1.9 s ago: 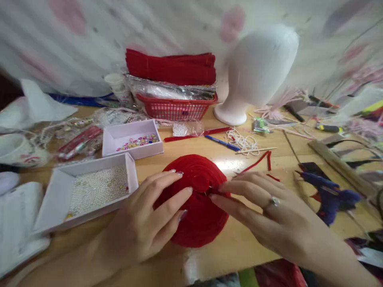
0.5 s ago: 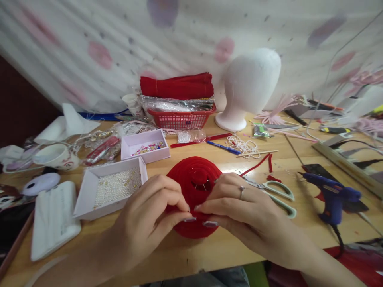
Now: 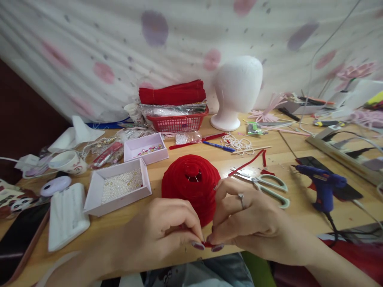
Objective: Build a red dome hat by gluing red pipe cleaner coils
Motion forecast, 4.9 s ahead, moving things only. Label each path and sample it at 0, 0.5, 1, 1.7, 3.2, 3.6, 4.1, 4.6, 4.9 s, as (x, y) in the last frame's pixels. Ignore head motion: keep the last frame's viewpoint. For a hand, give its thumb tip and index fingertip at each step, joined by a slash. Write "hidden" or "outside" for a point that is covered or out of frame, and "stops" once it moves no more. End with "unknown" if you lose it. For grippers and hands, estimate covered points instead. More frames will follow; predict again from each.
short red pipe cleaner piece: (206, 244) (220, 252) (215, 236) (223, 255) (196, 178) stops
left hand: (201, 232)/(201, 245) (216, 245)/(211, 253) (202, 225)/(200, 236) (219, 246)/(217, 254) (176, 189)/(186, 176) (175, 186)/(186, 175) (175, 188)/(188, 180) (174, 191)/(192, 184) (181, 195)/(197, 183)
right hand: (215, 237)/(211, 248) (224, 253)/(225, 255) (224, 230)/(227, 236) (224, 246)/(229, 254) (204, 177)/(201, 182) (204, 175)/(199, 180) (213, 165)/(200, 180) (208, 174)/(202, 177) (210, 175)/(204, 178)

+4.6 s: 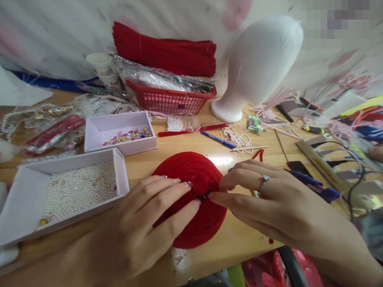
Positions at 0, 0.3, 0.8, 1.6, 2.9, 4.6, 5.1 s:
blue hot glue gun: (314, 187) (314, 187) (314, 187) (314, 187) (314, 187) hidden (289, 240)
short red pipe cleaner piece: (206, 196) (208, 196) (210, 199) (208, 200) (202, 200) (193, 269) (189, 263)
left hand: (170, 215)/(199, 206) (178, 218)/(206, 205) (178, 217)/(206, 203) (167, 215)/(189, 203) (171, 213)/(193, 205) (172, 245)/(186, 250) (171, 247)/(186, 250)
right hand: (227, 199)/(212, 196) (229, 199)/(216, 198) (231, 210)/(218, 200) (227, 210)/(213, 199) (215, 202)/(211, 201) unknown

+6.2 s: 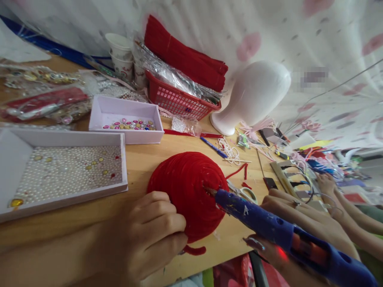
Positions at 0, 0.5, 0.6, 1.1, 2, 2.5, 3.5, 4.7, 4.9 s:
blue hot glue gun: (290, 238) (288, 234) (288, 235) (292, 238) (300, 250) (296, 248) (304, 255) (308, 253) (309, 252)
right hand: (252, 224)/(259, 232) (245, 227)/(254, 227) (245, 226)/(256, 227) (250, 231)/(265, 239) (260, 236)/(275, 248) (254, 242)/(263, 239) (265, 244)/(280, 250) (275, 242)/(295, 259) (273, 242)/(293, 257)

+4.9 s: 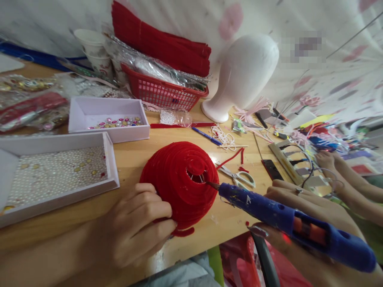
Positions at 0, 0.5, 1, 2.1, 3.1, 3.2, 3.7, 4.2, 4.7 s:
blue hot glue gun: (291, 222) (291, 225) (290, 226) (287, 218) (343, 220) (346, 201) (279, 178) stops
short red pipe cleaner piece: (183, 233) (183, 233) (183, 232) (183, 233) (181, 233) (178, 234) (203, 254) outside (224, 286)
right hand: (255, 217)/(275, 228) (258, 221)/(267, 224) (254, 223)/(272, 230) (258, 215)/(272, 220) (296, 218)/(292, 199) (303, 193)/(297, 179) (270, 174)/(269, 177) outside/(241, 286) (235, 269)/(225, 275)

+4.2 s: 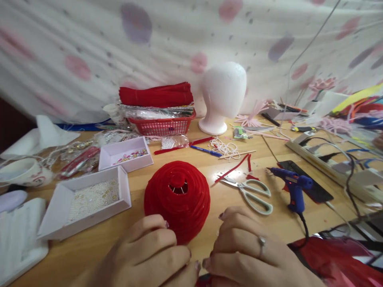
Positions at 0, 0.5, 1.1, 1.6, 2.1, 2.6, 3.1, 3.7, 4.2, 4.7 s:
short red pipe cleaner piece: (203, 280) (181, 274) (188, 194) (183, 189) (183, 190) (181, 190) (181, 190) (182, 189) stops
left hand: (190, 258)/(193, 269) (165, 246)/(169, 247) (154, 210)/(161, 199) (151, 211)/(159, 198) (160, 209)/(171, 193) (162, 209)/(167, 187) (163, 208)/(170, 186) (164, 202)/(169, 183) (164, 202)/(167, 180) (166, 205)/(180, 192)
right hand: (209, 283)/(193, 275) (198, 265)/(187, 268) (204, 183)/(194, 194) (194, 181)/(189, 189) (196, 184)/(190, 189) (194, 185)/(191, 189) (195, 184)/(190, 188) (193, 181)/(190, 185) (192, 180)/(190, 186) (189, 181)/(188, 186)

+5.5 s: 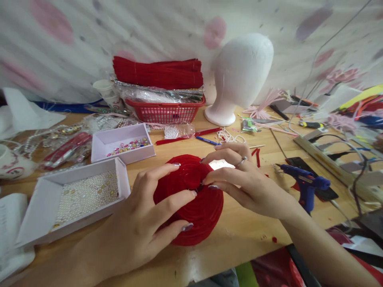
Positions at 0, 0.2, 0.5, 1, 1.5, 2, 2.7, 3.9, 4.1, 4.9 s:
left hand: (178, 208)/(193, 192) (175, 198)/(180, 179) (173, 198)/(178, 186) (175, 200)/(182, 186) (175, 200)/(181, 186) (179, 206)/(185, 193) (189, 210)/(197, 194) stops
right hand: (217, 177)/(205, 184) (217, 181)/(211, 181) (223, 187)/(222, 187) (223, 198)/(209, 191) (224, 193)/(209, 191) (225, 191)/(208, 191) (224, 206)/(207, 189) (210, 214)/(203, 191) (210, 212)/(203, 191) (212, 212)/(208, 192)

